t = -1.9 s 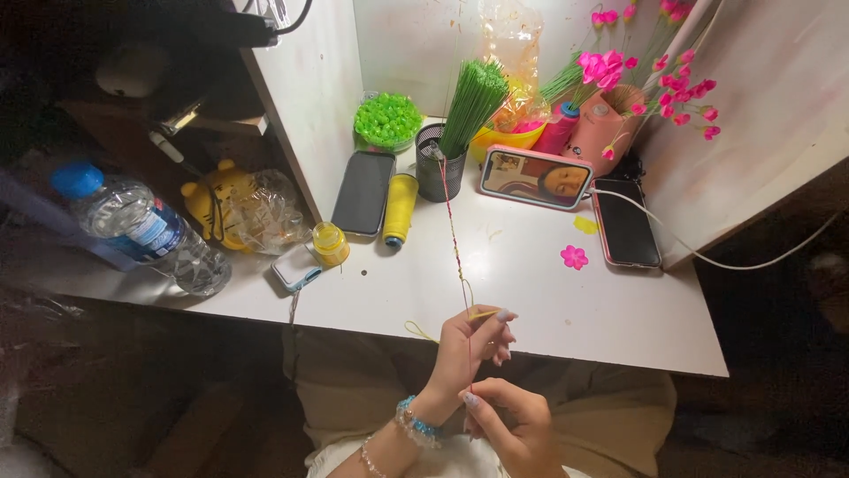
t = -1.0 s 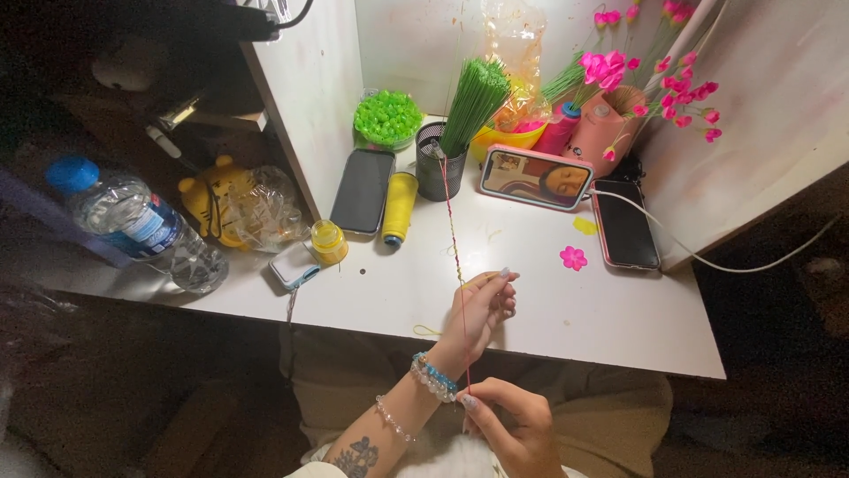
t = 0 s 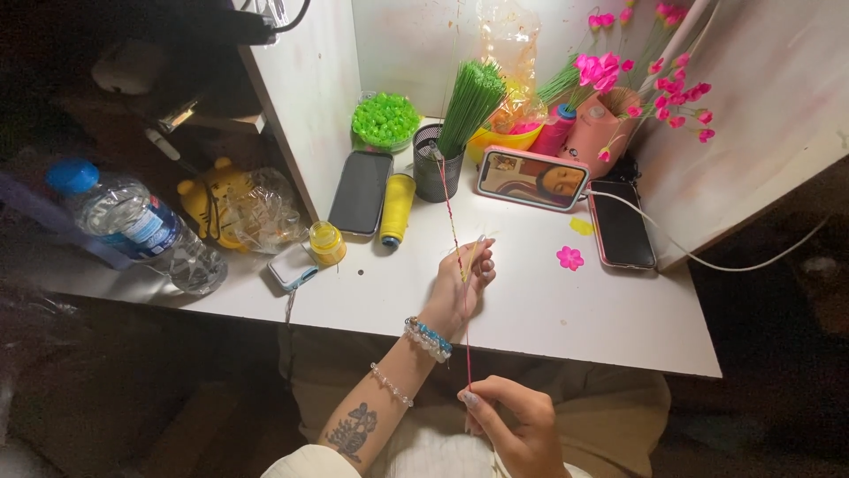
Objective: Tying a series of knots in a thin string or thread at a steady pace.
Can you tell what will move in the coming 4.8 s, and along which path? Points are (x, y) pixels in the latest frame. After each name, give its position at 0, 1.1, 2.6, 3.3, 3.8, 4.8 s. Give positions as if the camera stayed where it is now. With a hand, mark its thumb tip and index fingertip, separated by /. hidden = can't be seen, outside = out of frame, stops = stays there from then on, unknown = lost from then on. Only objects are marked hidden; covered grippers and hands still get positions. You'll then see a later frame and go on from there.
pink and yellow knotted string: (463, 279) (438, 279) (433, 281) (442, 283) (445, 283) (445, 274)
left hand: (479, 243)/(491, 244) (419, 365)/(425, 373) (429, 372)/(431, 379) (371, 252)/(382, 253) (369, 272)/(352, 255) (440, 281)/(448, 272)
right hand: (468, 397)/(463, 406) (487, 387)/(486, 381) (440, 298)/(435, 277) (447, 300)/(437, 300) stops

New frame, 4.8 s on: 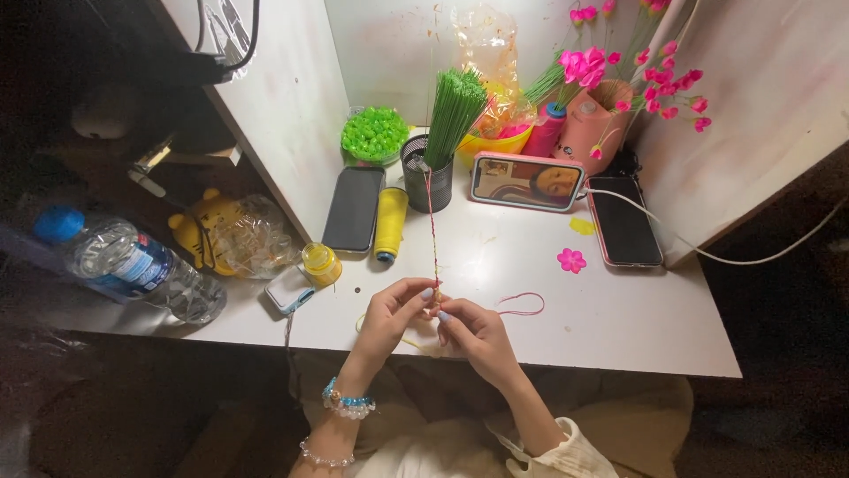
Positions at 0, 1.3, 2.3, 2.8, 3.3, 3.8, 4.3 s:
pink and yellow knotted string: (436, 285) (435, 286) (431, 269) (431, 280) (430, 299) stops
left hand: (431, 293)/(440, 284) (403, 300)/(411, 317) (451, 306)/(445, 268) (441, 301)/(434, 261) (400, 331)/(401, 305) (324, 366)/(327, 367) (406, 336)/(393, 305)

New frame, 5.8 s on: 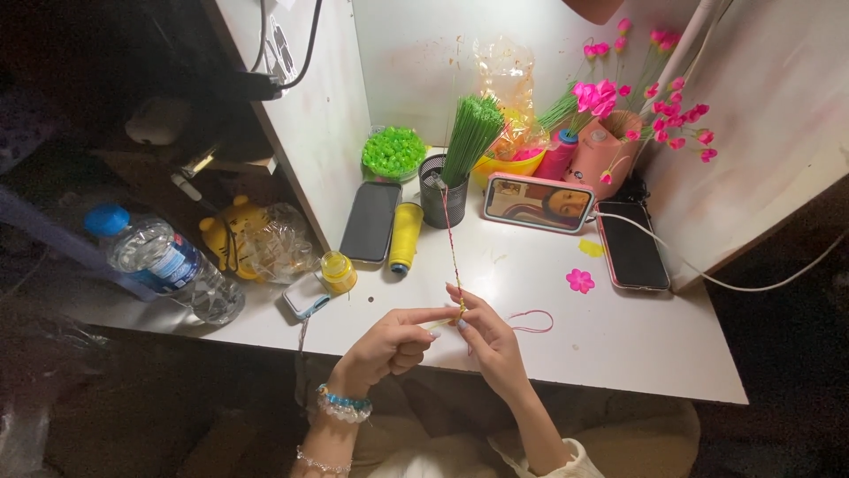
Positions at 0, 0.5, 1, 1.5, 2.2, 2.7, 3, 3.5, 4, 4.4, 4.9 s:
left hand: (433, 335)/(458, 312) (419, 318)/(449, 307) (412, 302)/(439, 296) (433, 311)/(441, 298) (454, 311)/(455, 313) (445, 302)/(449, 305) (445, 301)/(449, 304) (436, 299)/(444, 303) (448, 356)/(450, 361) (433, 329)/(445, 339) (435, 361)/(451, 356)
right hand: (459, 322)/(447, 325) (459, 323)/(447, 328) (459, 323)/(446, 328) (457, 323)/(446, 325) (459, 324)/(448, 327) (462, 323)/(449, 328) (462, 324)/(451, 329) (464, 325)/(453, 330) (466, 323)/(456, 329) (462, 330)/(454, 343) (468, 325)/(457, 337)

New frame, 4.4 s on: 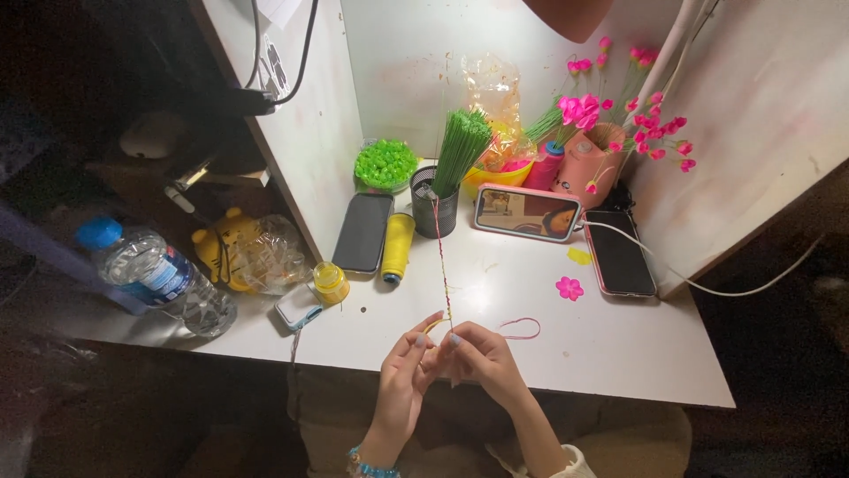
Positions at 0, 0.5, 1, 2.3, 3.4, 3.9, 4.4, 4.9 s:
pink and yellow knotted string: (448, 312) (445, 309) (448, 310) (440, 307) (463, 296) (466, 305) stops
left hand: (423, 337)/(434, 347) (424, 369)/(440, 363) (416, 339)/(442, 329) (438, 327)/(437, 314) (372, 338)/(377, 327) (424, 338)/(421, 309) (441, 338)/(432, 307) (382, 348)/(373, 325)
right hand: (451, 338)/(443, 351) (457, 333)/(446, 345) (451, 338)/(441, 347) (439, 342)/(430, 346) (477, 316)/(465, 323) (477, 324)/(464, 330) (486, 321)/(477, 331) (485, 321)/(474, 332)

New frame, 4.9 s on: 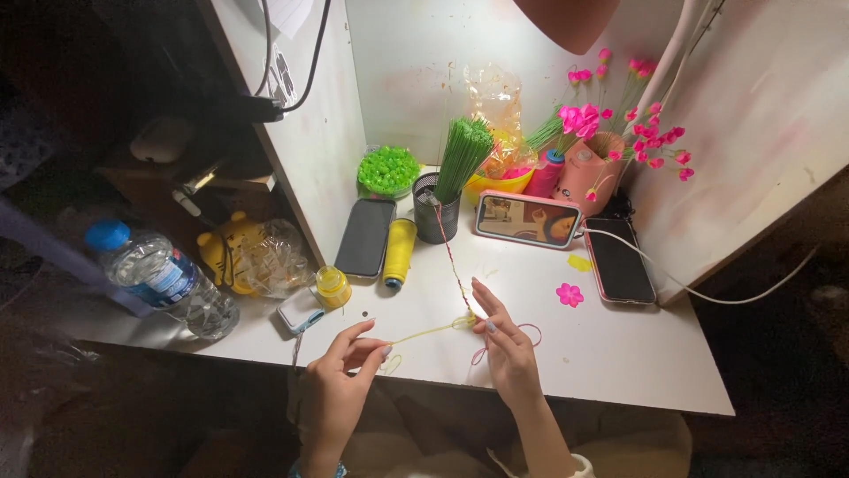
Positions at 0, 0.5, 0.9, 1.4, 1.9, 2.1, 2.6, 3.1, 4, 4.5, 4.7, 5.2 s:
pink and yellow knotted string: (468, 308) (466, 308) (469, 306) (475, 302) (474, 306) (473, 306) (470, 307) (469, 309) (460, 317) (439, 317) stops
left hand: (385, 351)/(376, 328) (351, 362)/(342, 340) (333, 375)/(324, 350) (346, 366)/(340, 345) (478, 321)/(488, 324) (482, 323)/(487, 323) (470, 320)/(471, 317) (462, 316)/(468, 312) (452, 342)/(458, 339) (424, 341)/(432, 332) (420, 337)/(428, 319) (445, 318)/(448, 320)
right hand: (487, 325)/(476, 336) (487, 325)/(478, 335) (487, 325)/(478, 336) (485, 326)/(477, 338) (484, 330)/(476, 339) (485, 331)/(475, 341) (485, 331)/(476, 344) (485, 332)/(477, 344) (467, 340)/(457, 351) (434, 363)/(431, 369) stops

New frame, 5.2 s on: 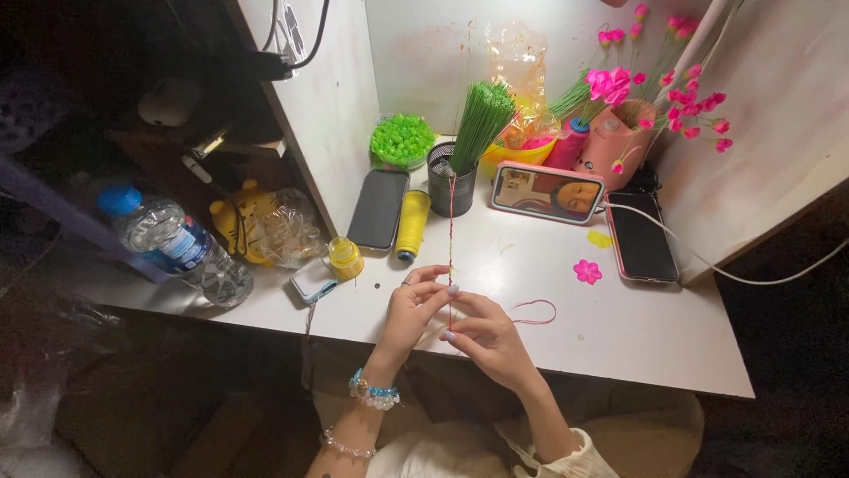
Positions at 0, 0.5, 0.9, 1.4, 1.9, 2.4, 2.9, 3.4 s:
left hand: (456, 290)/(459, 292) (447, 310)/(450, 311) (440, 298)/(451, 299) (435, 297)/(445, 295) (424, 308)/(428, 323) (435, 315)/(451, 297) (467, 310)/(467, 287) (448, 311)/(450, 290)
right hand: (443, 336)/(441, 333) (442, 336)/(438, 333) (449, 333)/(441, 333) (443, 326)/(438, 329) (451, 324)/(443, 332) (447, 326)/(440, 330) (440, 329)/(431, 313) (447, 327)/(447, 340)

